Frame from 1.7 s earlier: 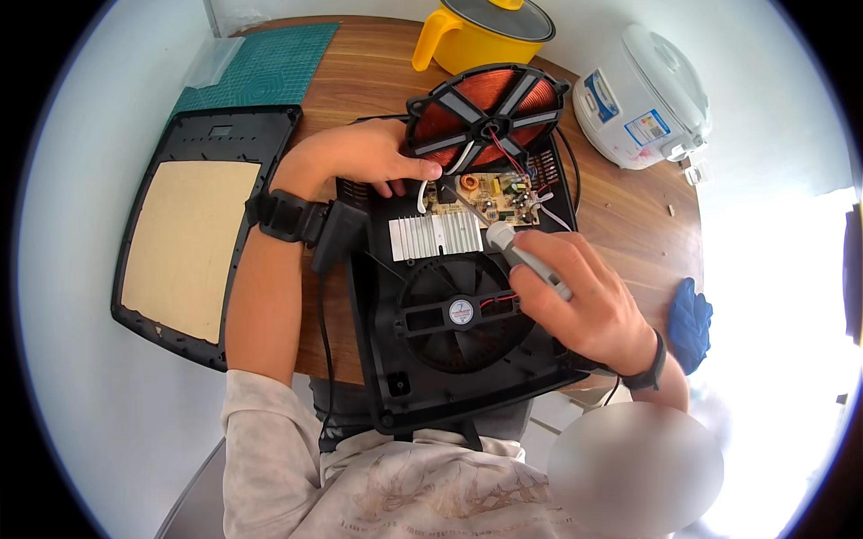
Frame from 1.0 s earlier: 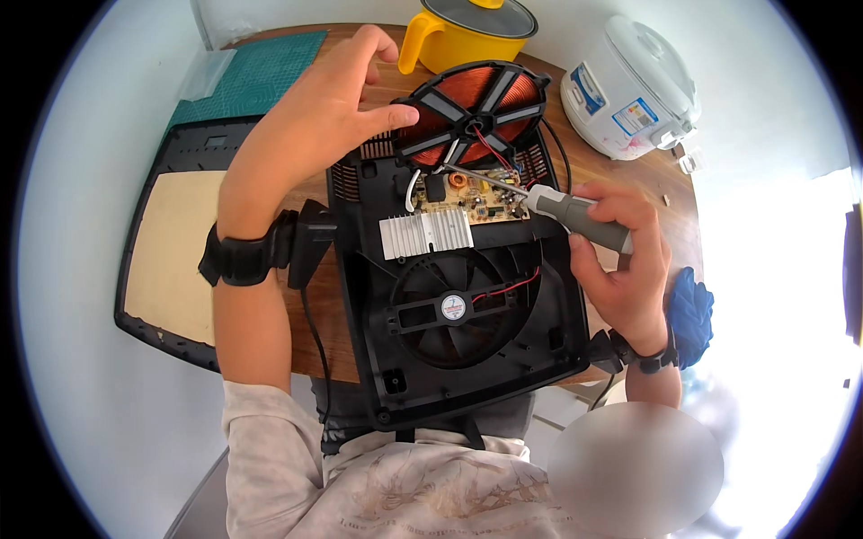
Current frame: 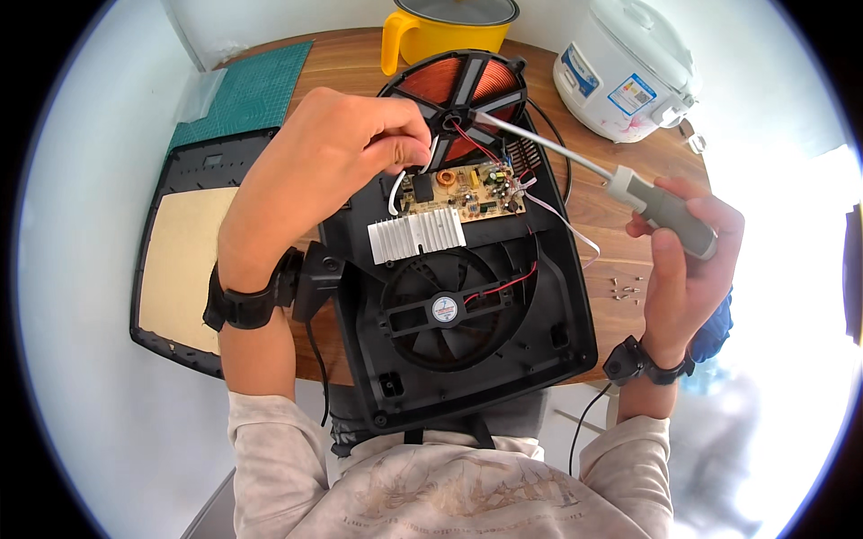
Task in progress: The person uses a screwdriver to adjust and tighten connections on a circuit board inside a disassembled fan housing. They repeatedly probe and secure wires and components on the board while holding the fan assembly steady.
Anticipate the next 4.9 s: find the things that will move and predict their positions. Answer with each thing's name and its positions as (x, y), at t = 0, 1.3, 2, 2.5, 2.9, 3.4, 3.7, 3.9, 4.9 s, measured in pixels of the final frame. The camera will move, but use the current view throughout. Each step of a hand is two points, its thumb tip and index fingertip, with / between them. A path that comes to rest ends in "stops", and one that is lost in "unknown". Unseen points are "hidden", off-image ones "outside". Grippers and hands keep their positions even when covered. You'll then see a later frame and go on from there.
grey-handled screwdriver: (624, 186) (615, 226) (609, 228) (610, 222) (612, 223) (537, 185) (499, 178) (490, 174) (480, 179)
small metal screw: hidden (449, 168) (446, 167) (444, 166) (445, 169) (416, 178) (406, 179) (403, 177) (401, 186)
left hand: (423, 150)/(411, 145) (445, 180)/(441, 148) (437, 178)/(441, 145) (438, 176)/(443, 144) (434, 175)/(444, 141) (394, 114)/(372, 77) (388, 142)/(370, 100) (386, 150)/(373, 110) (381, 153)/(371, 109)
right hand: (653, 229)/(689, 201) (653, 268)/(688, 234) (638, 275)/(681, 244) (645, 270)/(690, 239) (648, 272)/(693, 240) (582, 216)/(599, 176) (540, 198)/(546, 161) (530, 193)/(531, 157) (517, 197)/(516, 166)

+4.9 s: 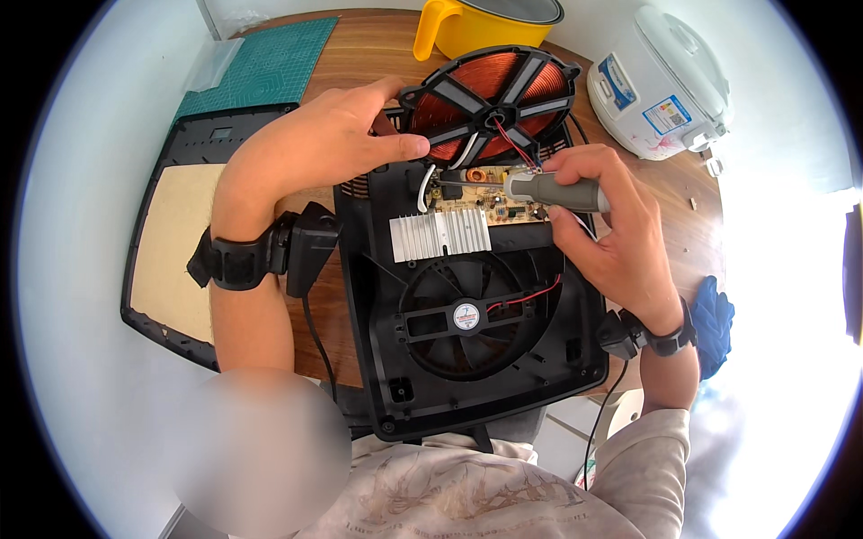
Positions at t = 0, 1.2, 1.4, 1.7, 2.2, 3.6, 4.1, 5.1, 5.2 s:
grey-handled screwdriver: (523, 186) (493, 167) (496, 163) (500, 174) (509, 179) (495, 176) (500, 174) (505, 179) (502, 183)
left hand: (414, 143)/(405, 94) (440, 111)/(433, 89) (434, 135)/(423, 112) (435, 157)/(415, 139) (426, 162)/(424, 135) (414, 180)/(407, 150) (416, 174)/(399, 162) (436, 178)/(414, 161) (438, 177)/(415, 162)
right hand: (558, 209)/(564, 178) (536, 175)/(518, 143) (534, 168)/(520, 139) (558, 182)/(533, 149) (583, 192)/(549, 162) (554, 175)/(516, 148) (559, 174)/(529, 149) (548, 179)/(520, 151) (548, 188)/(519, 157)

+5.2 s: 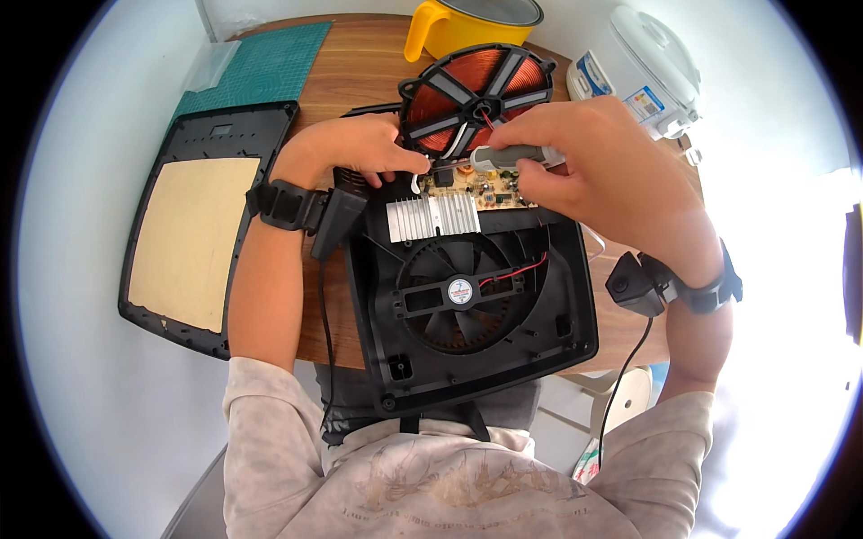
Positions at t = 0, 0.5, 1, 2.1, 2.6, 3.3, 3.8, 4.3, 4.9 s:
grey-handled screwdriver: (489, 159) (492, 163) (620, 170) (626, 224) stops
left hand: (428, 168)/(406, 156) (424, 168)/(401, 156) (423, 162)/(408, 157) (419, 104)/(418, 93) (419, 106)/(420, 91) (420, 106)/(415, 91) (417, 113)/(410, 106) (419, 113)/(407, 108) (418, 122)/(400, 120)
right hand: (530, 165)/(503, 140) (528, 173)/(509, 149) (669, 172)/(650, 155) (650, 234)/(656, 218) (447, 166)/(447, 165) (444, 183)/(441, 184) (454, 178)/(441, 177) (449, 178)/(440, 177) (548, 180)/(533, 170)

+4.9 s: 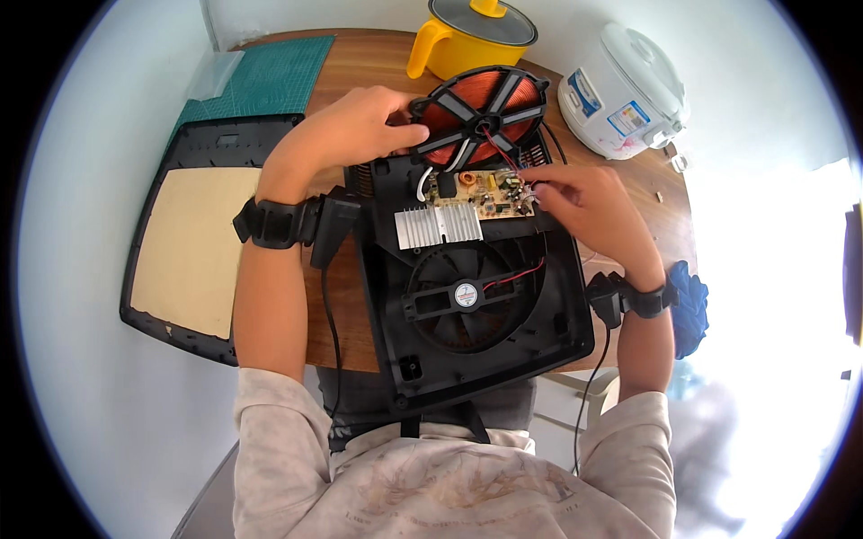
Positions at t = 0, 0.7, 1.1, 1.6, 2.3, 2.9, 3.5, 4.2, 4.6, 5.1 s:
grey-handled screwdriver: (615, 226) (616, 222) (617, 225) (611, 229) (535, 150) (503, 150) (494, 158) stops
copper induction coil in black frame: (481, 119) (464, 131) (457, 127) (466, 127) (479, 125) stops
left hand: (422, 138)/(403, 135) (412, 171)/(409, 160) (406, 168)/(399, 166) (409, 156)/(401, 165) (419, 146)/(415, 160) (419, 145)/(408, 166) stops
right hand: (542, 191)/(528, 182) (623, 221)/(615, 206) (634, 224)/(628, 213) (627, 251)/(634, 237) (572, 141)/(580, 115) (527, 146)/(544, 120) (518, 152)/(534, 125) (519, 154)/(537, 128) (519, 152)/(537, 127) (510, 157)/(531, 133)

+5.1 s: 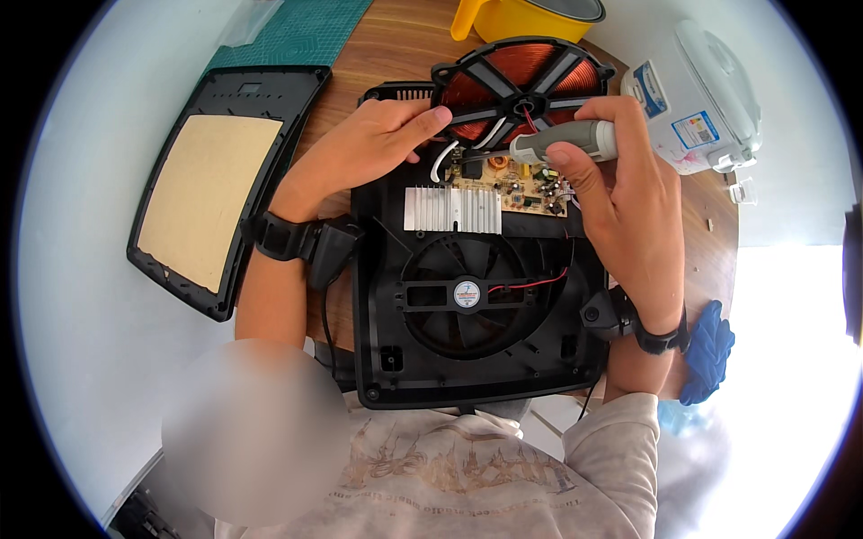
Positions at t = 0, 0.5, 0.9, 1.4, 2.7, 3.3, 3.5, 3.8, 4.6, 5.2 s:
grey-handled screwdriver: (530, 148) (535, 153) (531, 145) (526, 147) (530, 149) (528, 147) (527, 148) (527, 150) (529, 148) (491, 125)
right hand: (547, 145)/(580, 120) (556, 143)/(585, 125) (550, 140)/(581, 119) (532, 145)/(585, 125) (556, 149)/(574, 120) (553, 146)/(575, 117) (552, 149)/(574, 121) (552, 150)/(574, 122) (558, 153)/(566, 123) (529, 118)/(510, 85)

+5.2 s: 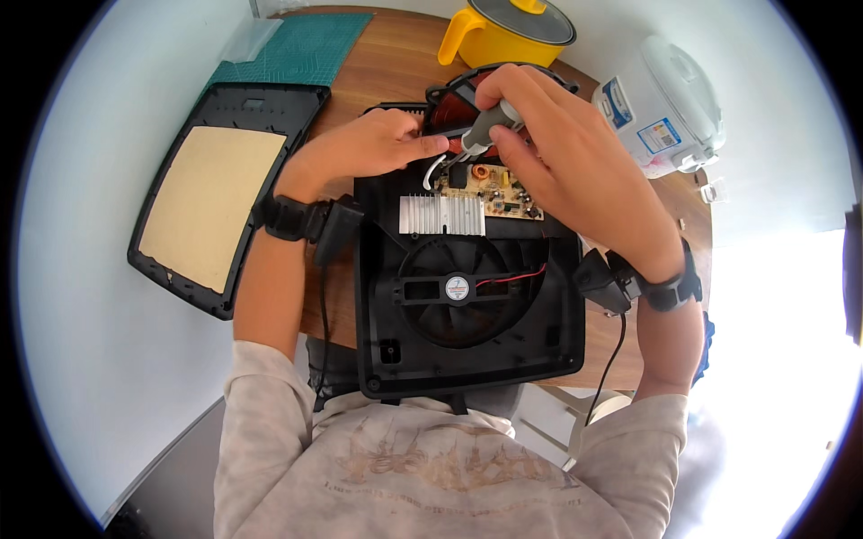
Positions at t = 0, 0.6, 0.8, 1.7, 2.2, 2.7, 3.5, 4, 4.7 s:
grey-handled screwdriver: (476, 139) (461, 133) (458, 140) (453, 128) (464, 132) (454, 124) (460, 123) (467, 128) (481, 135)
left hand: (443, 143)/(421, 150) (458, 92)/(467, 83) (459, 88)/(465, 86) (451, 99)/(458, 89) (456, 94)/(468, 83) (458, 91)/(468, 82) (457, 93)/(462, 83) (455, 90)/(461, 82) (455, 94)/(463, 75)
right hand: (507, 132)/(491, 106) (462, 132)/(455, 101) (460, 117)/(464, 88) (453, 115)/(452, 87) (465, 112)/(485, 88) (477, 107)/(465, 86) (464, 98)/(477, 92) (476, 85)/(492, 79) (501, 137)/(499, 98)

